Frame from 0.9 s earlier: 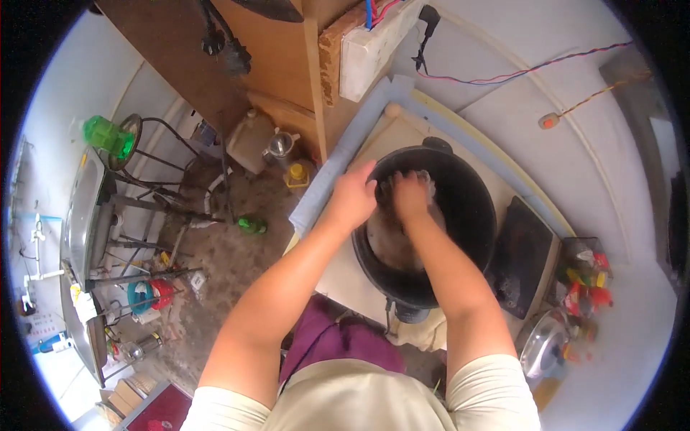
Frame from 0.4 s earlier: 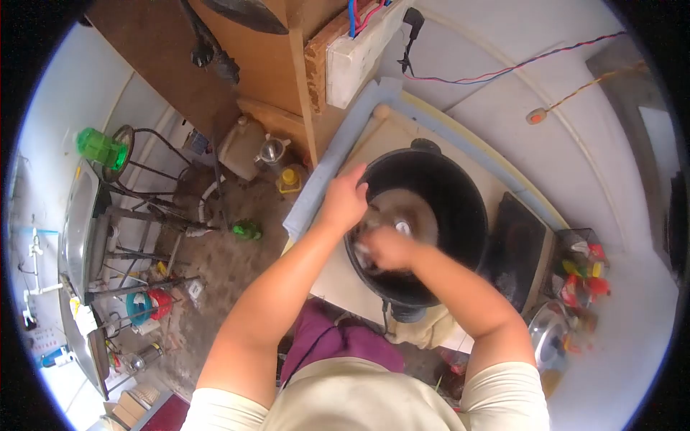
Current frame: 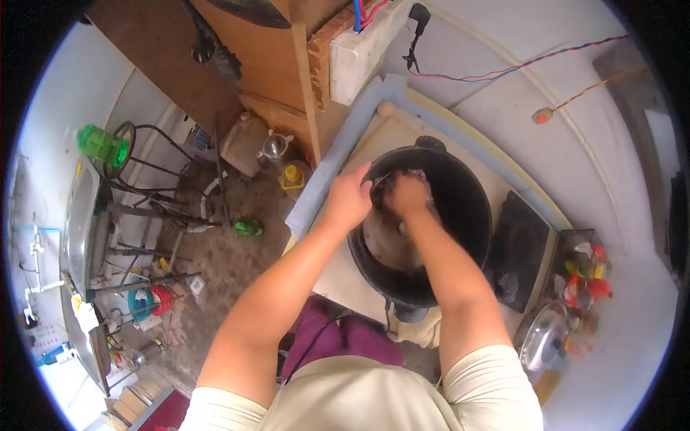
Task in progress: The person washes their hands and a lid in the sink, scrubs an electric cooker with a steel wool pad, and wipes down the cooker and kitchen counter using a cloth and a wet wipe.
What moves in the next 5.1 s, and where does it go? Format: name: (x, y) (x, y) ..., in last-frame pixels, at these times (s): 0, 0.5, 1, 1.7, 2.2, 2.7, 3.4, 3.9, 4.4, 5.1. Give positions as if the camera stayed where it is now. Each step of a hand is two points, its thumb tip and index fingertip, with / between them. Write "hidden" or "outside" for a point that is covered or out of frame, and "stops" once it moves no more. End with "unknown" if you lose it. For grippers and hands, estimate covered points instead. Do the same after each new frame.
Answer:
white wet wipe: (420, 184) (395, 204) (384, 268) (382, 266) (384, 167) (368, 151) (389, 133) (440, 264) (375, 200) (373, 258)
left hand: (369, 184)/(367, 164) (368, 184)/(367, 163) (368, 184)/(367, 165) (371, 181)/(368, 164) (364, 192)/(368, 166) (362, 198)/(370, 165) (362, 197)/(374, 161) (365, 200)/(372, 164) (370, 177)/(371, 167) (381, 173)/(380, 162)
right hand: (384, 197)/(394, 180) (406, 230)/(406, 223) (386, 275)/(392, 269) (379, 257)/(374, 245) (397, 168)/(405, 150) (379, 156)/(381, 155) (407, 148)/(408, 138) (451, 265)/(460, 265) (378, 187)/(370, 189) (380, 291)/(381, 269)

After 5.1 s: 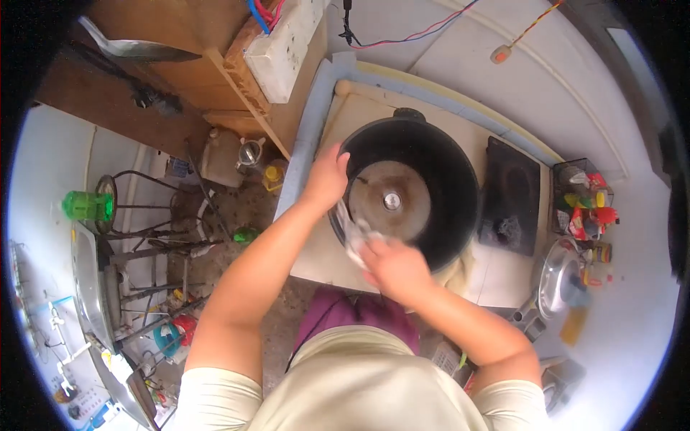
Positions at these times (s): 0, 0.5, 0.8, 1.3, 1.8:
black electric cooker: (404, 197) (401, 206) (402, 208) (400, 206) (409, 220)
white wet wipe: (357, 239) (352, 244) (440, 245) (461, 227) (474, 228)
left hand: (346, 154)/(343, 143) (349, 158)/(347, 147) (352, 157)/(345, 148) (345, 166)/(341, 154) (340, 198)/(337, 183)
right hand: (372, 269)/(367, 248) (356, 280)/(359, 259) (442, 260)/(448, 250) (461, 244)/(477, 230) (482, 245)/(488, 221)

